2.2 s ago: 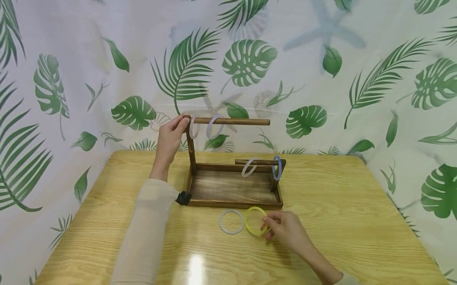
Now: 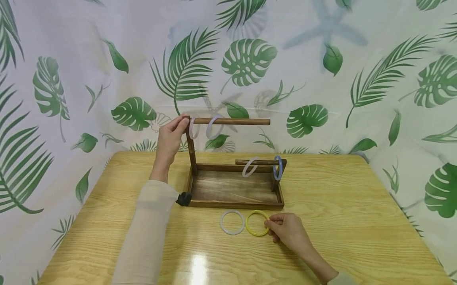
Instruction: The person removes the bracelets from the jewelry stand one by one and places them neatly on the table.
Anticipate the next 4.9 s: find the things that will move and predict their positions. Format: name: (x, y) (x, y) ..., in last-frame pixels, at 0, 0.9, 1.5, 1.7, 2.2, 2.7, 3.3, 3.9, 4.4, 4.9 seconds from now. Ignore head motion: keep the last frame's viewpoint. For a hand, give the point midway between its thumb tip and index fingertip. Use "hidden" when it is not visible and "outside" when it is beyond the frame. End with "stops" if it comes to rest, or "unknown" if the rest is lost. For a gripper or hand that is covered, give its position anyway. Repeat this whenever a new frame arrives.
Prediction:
right hand: (269, 217) (270, 213) (268, 196) (267, 190) (260, 175) (252, 159) (241, 146) (232, 140) (224, 136) (223, 134)

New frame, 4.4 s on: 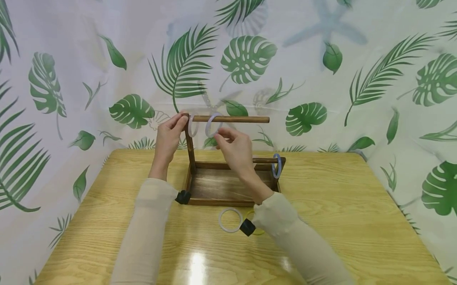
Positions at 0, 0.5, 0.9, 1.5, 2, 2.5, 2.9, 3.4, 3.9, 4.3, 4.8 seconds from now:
lavender bracelet: (214, 125) (214, 125) (214, 125) (213, 125) (213, 126) (215, 126) (219, 125) (225, 126) (230, 125) (232, 126) (238, 126)
right hand: (223, 134) (222, 132) (220, 132) (214, 131) (214, 132) (220, 134) (225, 134) (231, 133) (237, 133) (243, 132) (249, 131)

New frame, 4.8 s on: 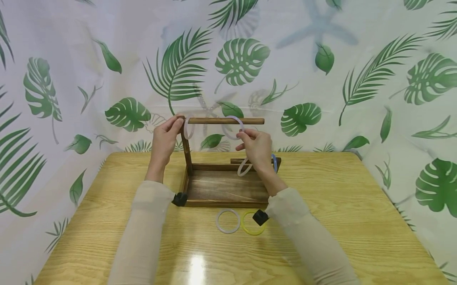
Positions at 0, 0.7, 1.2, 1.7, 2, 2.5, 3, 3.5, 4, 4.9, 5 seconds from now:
lavender bracelet: (233, 127) (241, 128) (246, 129) (251, 129) (257, 130) (268, 130) (281, 133) (295, 143) (305, 150) (309, 168) (307, 170)
right hand: (245, 132) (252, 132) (258, 133) (262, 132) (267, 132) (277, 133) (288, 136) (302, 146) (311, 153) (315, 169) (313, 171)

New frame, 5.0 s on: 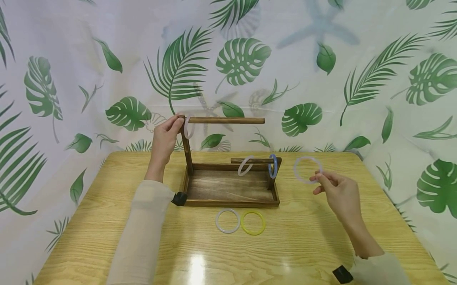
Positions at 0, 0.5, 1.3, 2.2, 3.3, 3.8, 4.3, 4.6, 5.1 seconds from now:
lavender bracelet: (308, 170) (300, 181) (287, 194) (275, 207) (275, 218) (278, 219) stops
right hand: (314, 171) (307, 181) (297, 191) (286, 203) (285, 211) (287, 214) stops

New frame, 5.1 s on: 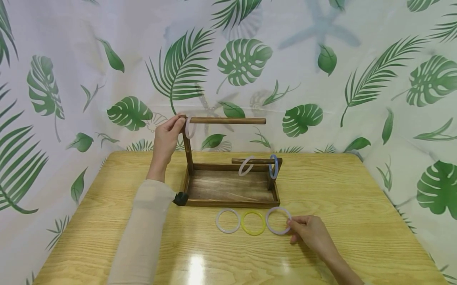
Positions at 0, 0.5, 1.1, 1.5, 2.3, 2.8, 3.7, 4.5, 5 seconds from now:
right hand: (289, 216) (289, 218) (289, 219) (289, 219) (288, 213) (279, 202) (246, 171) (221, 142) (209, 135)

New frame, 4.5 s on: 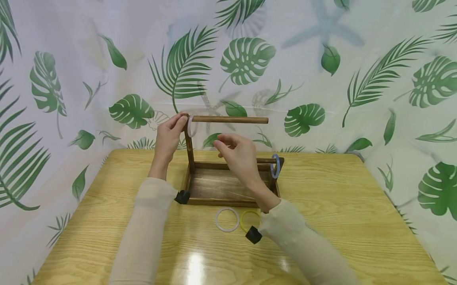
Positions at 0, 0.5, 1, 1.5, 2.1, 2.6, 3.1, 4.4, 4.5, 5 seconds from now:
pale pink bracelet: (192, 126) (192, 126) (192, 126) (191, 125) (189, 125) (195, 125) (199, 126) (210, 126) (212, 126) (217, 126)
right hand: (223, 141) (211, 134) (204, 131) (199, 128) (195, 129) (201, 129) (206, 129) (219, 131) (221, 130) (227, 130)

